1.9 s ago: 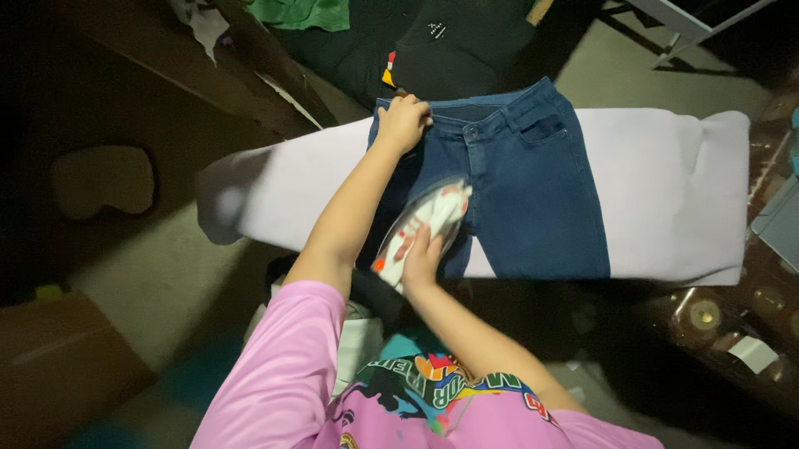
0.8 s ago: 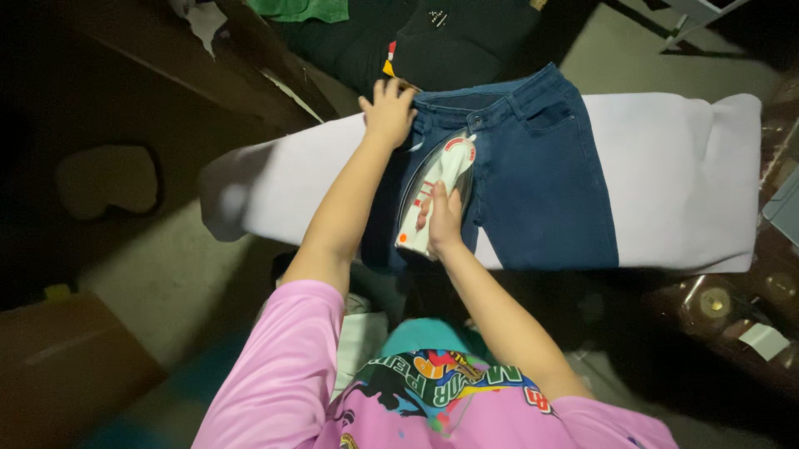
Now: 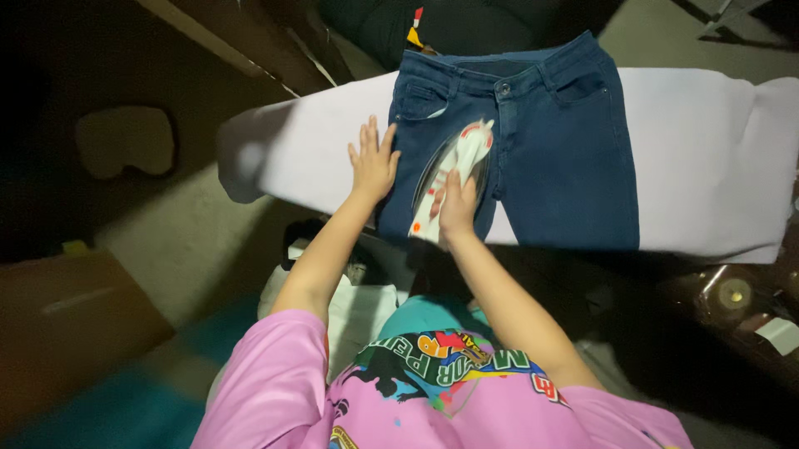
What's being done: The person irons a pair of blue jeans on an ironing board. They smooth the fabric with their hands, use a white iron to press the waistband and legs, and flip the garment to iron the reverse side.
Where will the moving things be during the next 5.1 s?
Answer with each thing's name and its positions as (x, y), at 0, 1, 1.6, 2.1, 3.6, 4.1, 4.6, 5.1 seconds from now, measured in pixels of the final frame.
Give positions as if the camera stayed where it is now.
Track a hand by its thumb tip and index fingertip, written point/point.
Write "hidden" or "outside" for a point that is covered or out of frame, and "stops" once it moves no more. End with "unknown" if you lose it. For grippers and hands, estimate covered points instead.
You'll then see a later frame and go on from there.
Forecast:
blue jeans: (518, 147) (518, 147) (520, 165) (511, 161) (527, 162) stops
white clothes iron: (452, 181) (432, 227) (413, 200) (439, 244) (444, 183) (465, 219) (478, 178) (494, 246)
left hand: (396, 153)/(389, 124) (378, 226)/(361, 207) (400, 262)/(397, 253) (396, 261)/(393, 254) (395, 245)/(399, 209) (393, 245)/(398, 209) (394, 244)/(402, 207) (402, 221)/(403, 202)
right hand: (454, 171)/(448, 177) (427, 222)/(425, 219) (410, 189)/(414, 187) (436, 240)/(439, 233) (445, 172)/(451, 171) (471, 211)/(468, 214) (484, 165)/(481, 170) (513, 240)/(506, 241)

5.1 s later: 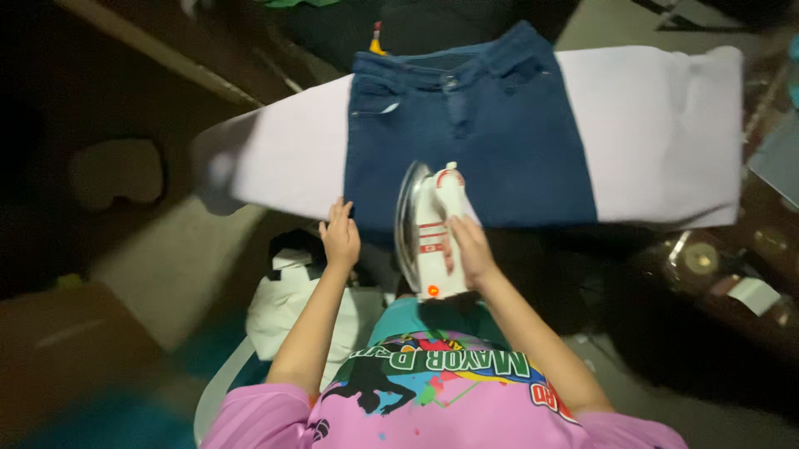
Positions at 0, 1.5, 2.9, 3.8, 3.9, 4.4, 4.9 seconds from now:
blue jeans: (468, 137) (468, 137) (451, 233) (453, 136) (455, 140) (444, 163) (442, 164)
white clothes iron: (433, 231) (630, 128) (647, 182) stops
left hand: (353, 223)/(352, 203) (438, 197)/(434, 173) (328, 223)/(364, 211) (337, 77)/(335, 56) (343, 88)/(334, 72) (350, 140)/(325, 117) (372, 231)/(370, 222)
right hand: (450, 223)/(445, 225) (639, 126)/(677, 102) (599, 192)/(556, 184) (550, 27)/(549, 20) (547, 41)/(552, 27) (454, 156)/(456, 136) (424, 230)/(435, 225)

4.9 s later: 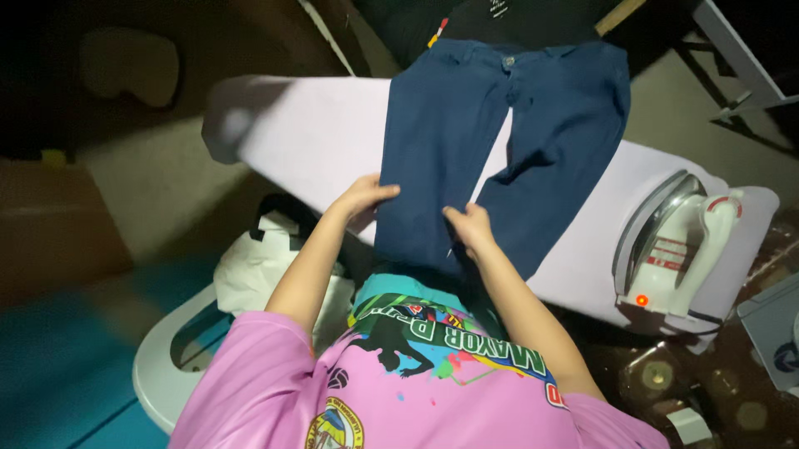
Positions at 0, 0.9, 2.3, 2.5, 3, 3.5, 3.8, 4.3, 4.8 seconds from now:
blue jeans: (487, 156) (482, 146) (471, 152) (474, 154) (465, 153) stops
white clothes iron: (677, 249) (677, 249) (677, 249) (677, 249) (677, 249) (677, 249) (677, 249) (670, 249) (554, 256)
left hand: (398, 190)/(397, 182) (374, 214)/(376, 199) (508, 161)/(513, 105) (500, 166)/(502, 108) (517, 153)/(529, 111) (480, 256)/(512, 237) (465, 307)/(491, 302) (514, 294)/(529, 267) (459, 284)/(450, 271)
right hand: (445, 210)/(455, 210) (518, 244)/(529, 232) (594, 105)/(618, 91) (610, 110)/(631, 95) (526, 125)/(545, 103) (518, 233)/(542, 213) (509, 293)/(519, 270) (662, 258)/(690, 246) (558, 267)/(574, 245)

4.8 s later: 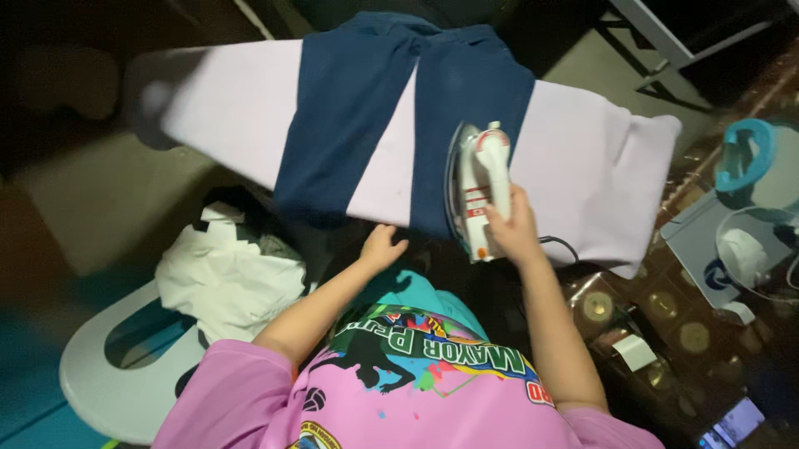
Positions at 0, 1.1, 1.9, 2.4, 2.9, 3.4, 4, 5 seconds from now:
white clothes iron: (479, 191) (461, 53) (430, 193) (439, 82) (445, 87) (421, 202) (428, 107) (425, 200)
left hand: (404, 242)/(395, 232) (406, 240)/(401, 240) (372, 161)/(375, 136) (374, 170)/(375, 143) (373, 170)/(374, 144) (366, 159)/(368, 134) (366, 163)/(368, 139) (368, 171)/(369, 139)
right hand: (490, 207)/(503, 184) (466, 43)/(486, 9) (433, 205)/(443, 173) (445, 77)/(462, 42) (448, 80)/(467, 46) (422, 216)/(433, 183) (432, 107)/(450, 73) (427, 211)/(439, 177)

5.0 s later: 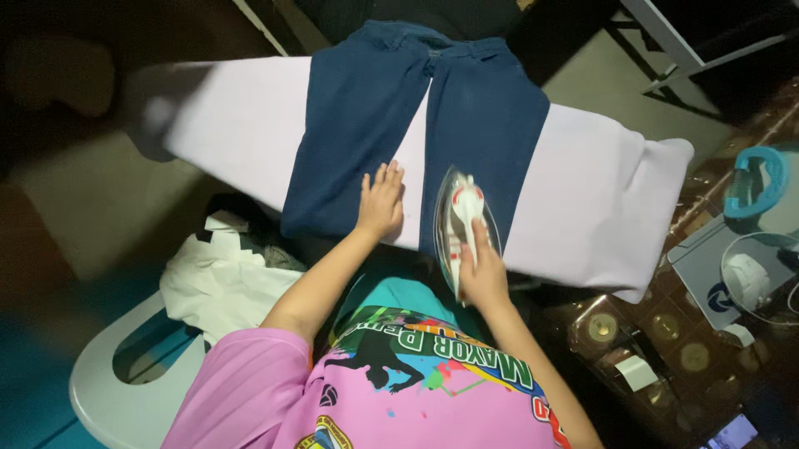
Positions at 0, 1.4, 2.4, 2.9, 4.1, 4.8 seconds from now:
white clothes iron: (464, 234) (508, 175) (455, 144) (472, 84) (472, 91) (495, 141)
left hand: (400, 199)/(401, 168) (420, 207)/(425, 182) (385, 134)/(380, 104) (384, 131)/(381, 99) stops
right hand: (466, 245)/(479, 212) (510, 177)/(536, 150) (463, 148)/(478, 114) (479, 76)/(500, 39) (478, 86)/(501, 50) (497, 143)/(523, 109)

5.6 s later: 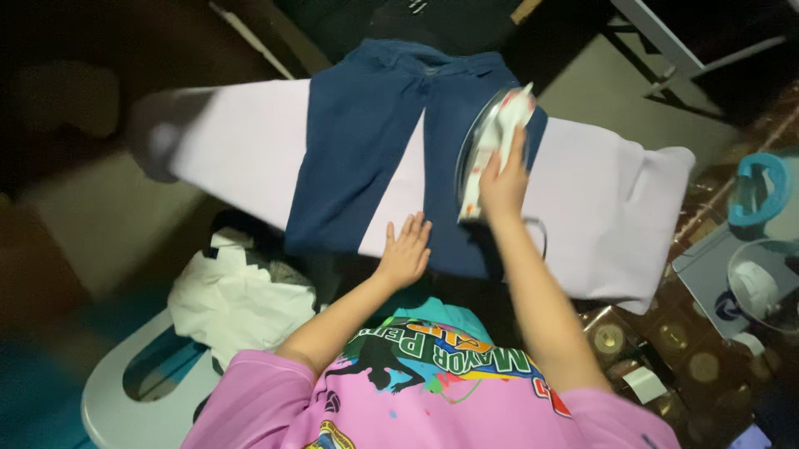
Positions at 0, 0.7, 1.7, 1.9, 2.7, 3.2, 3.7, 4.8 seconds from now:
blue jeans: (415, 150) (415, 150) (415, 150) (415, 150) (442, 139) (440, 134) (440, 142) (427, 134)
white clothes iron: (494, 155) (508, 174) (506, 193) (509, 167) (430, 249) (387, 233) (437, 231) (457, 249)
left hand: (426, 252)/(427, 222) (411, 252)/(410, 225) (418, 271)/(421, 243) (379, 262)/(388, 240) (338, 72)/(325, 46) (329, 157)/(317, 135) (346, 196)/(343, 185) (418, 117)/(421, 105)
right hand: (496, 155)/(521, 125) (510, 171)/(534, 139) (512, 194)/(538, 166) (516, 162)/(544, 133) (437, 261)/(457, 233) (386, 252)/(395, 222) (436, 246)/(466, 221) (459, 263)/(489, 243)

